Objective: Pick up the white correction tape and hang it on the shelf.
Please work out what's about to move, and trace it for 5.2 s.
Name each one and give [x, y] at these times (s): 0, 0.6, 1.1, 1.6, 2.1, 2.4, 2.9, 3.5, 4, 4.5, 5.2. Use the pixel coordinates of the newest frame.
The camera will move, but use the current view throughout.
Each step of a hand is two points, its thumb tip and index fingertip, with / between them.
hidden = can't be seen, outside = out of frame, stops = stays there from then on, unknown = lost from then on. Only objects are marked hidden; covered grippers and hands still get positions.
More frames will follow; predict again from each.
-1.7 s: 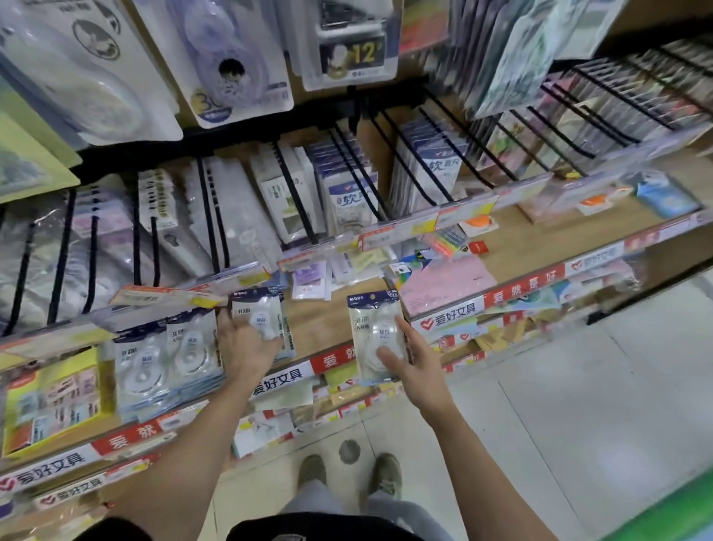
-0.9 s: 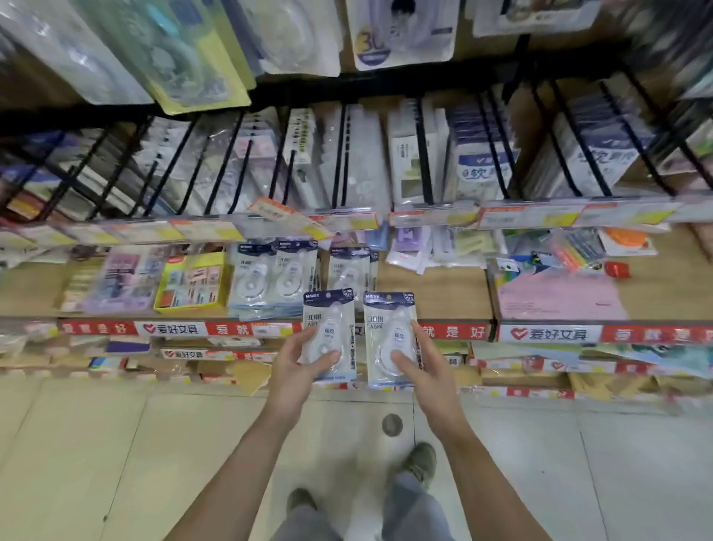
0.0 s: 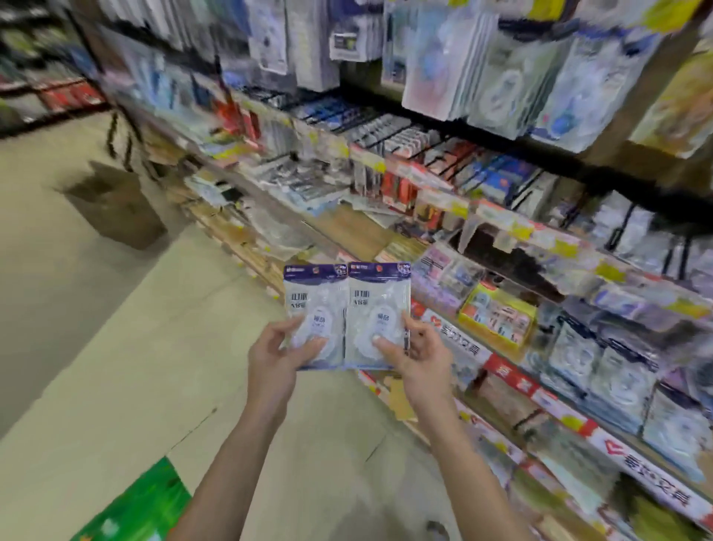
white correction tape pack with navy header: [378, 316] [276, 157] [312, 74] [336, 37] [340, 11] [340, 10] [344, 22] [358, 23] [384, 25] [412, 39] [410, 26]
white correction tape pack with navy header: [315, 316] [221, 164] [267, 88] [309, 73] [316, 66] [316, 68] [312, 63] [308, 64] [305, 60] [306, 63] [311, 56]
left hand: [324, 344]/[309, 329] [234, 192]/[212, 184] [272, 116]/[261, 107] [311, 104]/[308, 92] [315, 93]/[315, 83] [317, 99]/[315, 85] [314, 93]/[311, 81] [309, 92]/[310, 85] [296, 85]/[312, 88] [298, 90]/[311, 89] [312, 90]/[313, 72]
right hand: [374, 338]/[395, 324] [289, 194]/[300, 189] [320, 111]/[330, 113] [351, 91]/[353, 83] [360, 63]/[365, 60] [360, 52]/[376, 45] [359, 70]/[374, 66] [372, 68]/[383, 59] [396, 62]/[412, 53] [419, 58]/[438, 56] [380, 99]/[386, 94]

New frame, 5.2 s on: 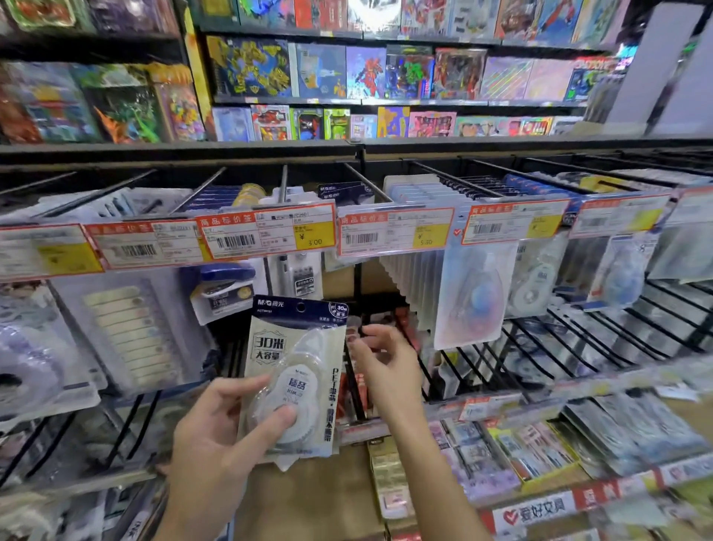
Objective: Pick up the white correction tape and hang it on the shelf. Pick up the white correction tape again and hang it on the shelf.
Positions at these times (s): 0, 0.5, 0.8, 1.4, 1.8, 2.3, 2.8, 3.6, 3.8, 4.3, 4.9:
white correction tape pack with navy header: [293, 377] [366, 325] [357, 298] [370, 298] [379, 301] [370, 279] [355, 253] [361, 251] [361, 251] hidden hidden
left hand: [293, 421]/[277, 389] [368, 360]/[348, 330] [363, 326]/[341, 302] [377, 325]/[356, 296] [387, 327]/[364, 298] [373, 295]/[352, 281] [356, 262]/[338, 246] [469, 428]/[462, 380] [543, 516]/[534, 468] outside outside
right hand: [357, 340]/[360, 329] [419, 399]/[435, 388] [423, 398]/[427, 398] [426, 394]/[427, 395] [427, 395]/[427, 395] [429, 395]/[429, 396] [431, 396]/[430, 397] [517, 471]/[507, 418] [626, 528]/[607, 474] outside outside

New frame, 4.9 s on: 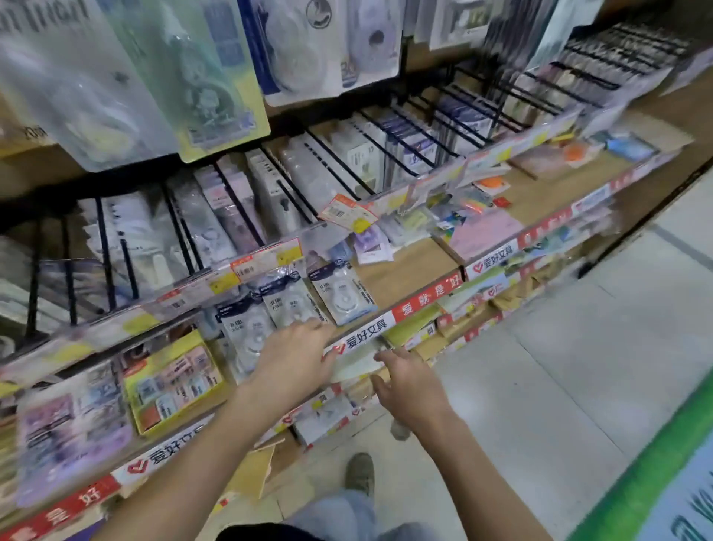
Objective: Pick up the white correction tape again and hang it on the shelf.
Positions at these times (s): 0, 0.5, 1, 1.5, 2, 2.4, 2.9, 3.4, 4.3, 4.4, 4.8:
white correction tape pack with navy header: [343, 292] [343, 292] [346, 287] [424, 260] [465, 259] [447, 277] [368, 340] outside hidden hidden hidden
white correction tape pack with navy header: hidden hidden hidden [349, 285] [347, 288] [369, 289] [313, 381] outside hidden hidden hidden
left hand: [338, 341]/[338, 325] [346, 327]/[338, 314] [373, 315]/[361, 308] [362, 294]/[344, 290] [371, 297]/[344, 298] [381, 297]/[362, 290] [329, 391]/[304, 396] outside unknown
right hand: [373, 371]/[376, 352] [362, 306]/[366, 295] [351, 298]/[351, 270] [431, 276]/[431, 245] [469, 276]/[472, 245] [454, 299]/[451, 267] [381, 360]/[374, 329] outside unknown

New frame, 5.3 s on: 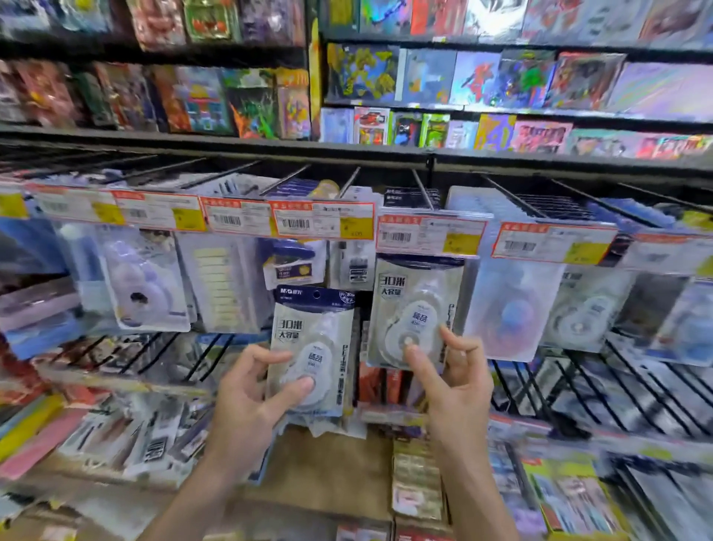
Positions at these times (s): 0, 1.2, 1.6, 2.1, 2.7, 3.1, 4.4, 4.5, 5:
white correction tape pack with navy header: [413, 311] [403, 285] [393, 258] [399, 249] [400, 252] [396, 250] hidden hidden hidden
white correction tape pack with navy header: [311, 350] [319, 342] [320, 338] [320, 330] [320, 343] [350, 331] [403, 296] stops
left hand: [309, 385]/[291, 369] [319, 372]/[305, 351] [319, 368]/[306, 346] [322, 359]/[305, 337] [315, 376]/[306, 349] [355, 367]/[333, 340] [400, 323]/[385, 293] [403, 317]/[387, 288] [407, 320]/[392, 290]
right hand: [411, 347]/[432, 334] [409, 321]/[429, 308] [398, 281]/[415, 280] [401, 261]/[417, 258] [396, 271]/[422, 259] [392, 350]/[400, 346] [399, 381]/[422, 381] stops

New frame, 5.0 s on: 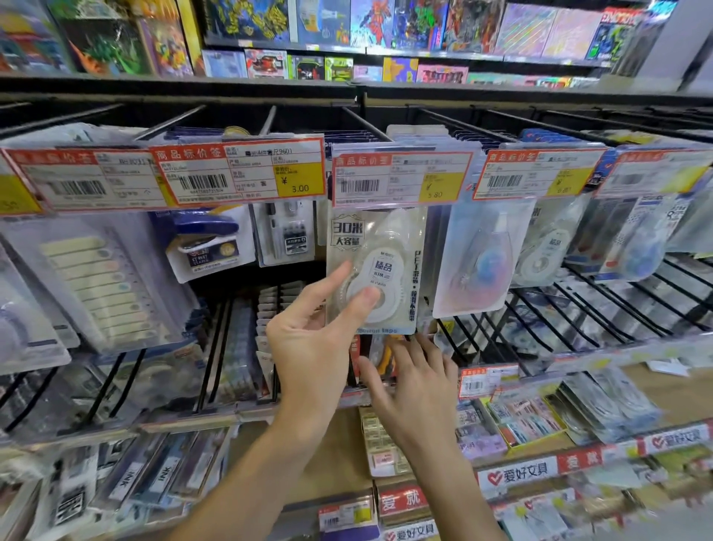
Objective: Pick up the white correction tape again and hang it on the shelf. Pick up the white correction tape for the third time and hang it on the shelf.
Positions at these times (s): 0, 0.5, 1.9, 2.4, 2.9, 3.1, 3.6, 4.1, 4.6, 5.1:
white correction tape pack with navy header: [373, 262] [364, 231] [345, 212] stops
white correction tape pack with navy header: hidden hidden [607, 388] [607, 388] [607, 388] [607, 388] [607, 388] [615, 394] [642, 393] outside
white correction tape pack with navy header: hidden hidden hidden hidden hidden hidden hidden hidden [670, 389] [637, 390]
left hand: [375, 293]/[353, 261] [362, 262]/[338, 242] [438, 439]/[434, 391] outside/[683, 501] outside outside/[700, 417] [669, 410]/[648, 396] [683, 419]/[652, 403] [683, 406]/[652, 391] [656, 402]/[611, 392]
right hand: [364, 357]/[387, 347] [366, 358]/[388, 356] [478, 445]/[471, 390] outside outside outside [641, 387]/[641, 382] [643, 388]/[631, 378] [669, 390]/[652, 379] outside

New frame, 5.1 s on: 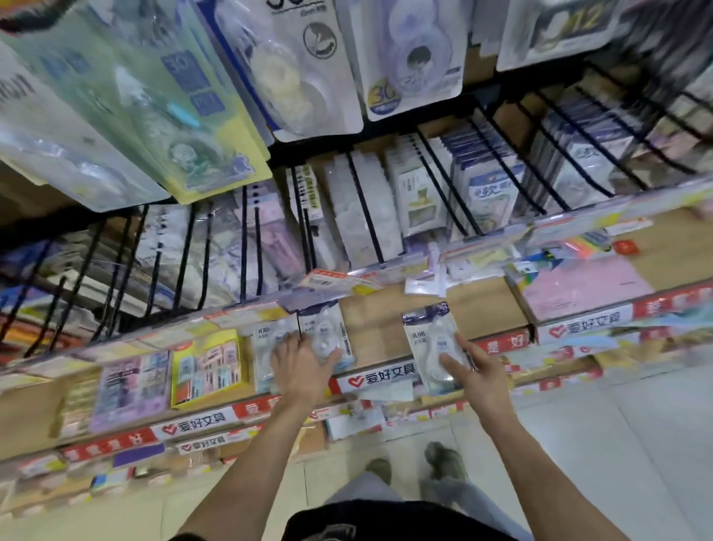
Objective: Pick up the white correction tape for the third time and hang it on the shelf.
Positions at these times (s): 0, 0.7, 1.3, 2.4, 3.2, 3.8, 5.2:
white correction tape pack with navy header: [436, 347] [452, 357] [377, 381] outside outside outside outside
white correction tape pack with navy header: [325, 335] [342, 328] [318, 391] outside outside outside outside
left hand: [340, 347]/[310, 336] [357, 352]/[332, 329] [343, 415]/[309, 398] outside outside outside outside
right hand: [436, 356]/[452, 335] [462, 367]/[471, 341] [385, 390]/[390, 368] outside outside outside outside

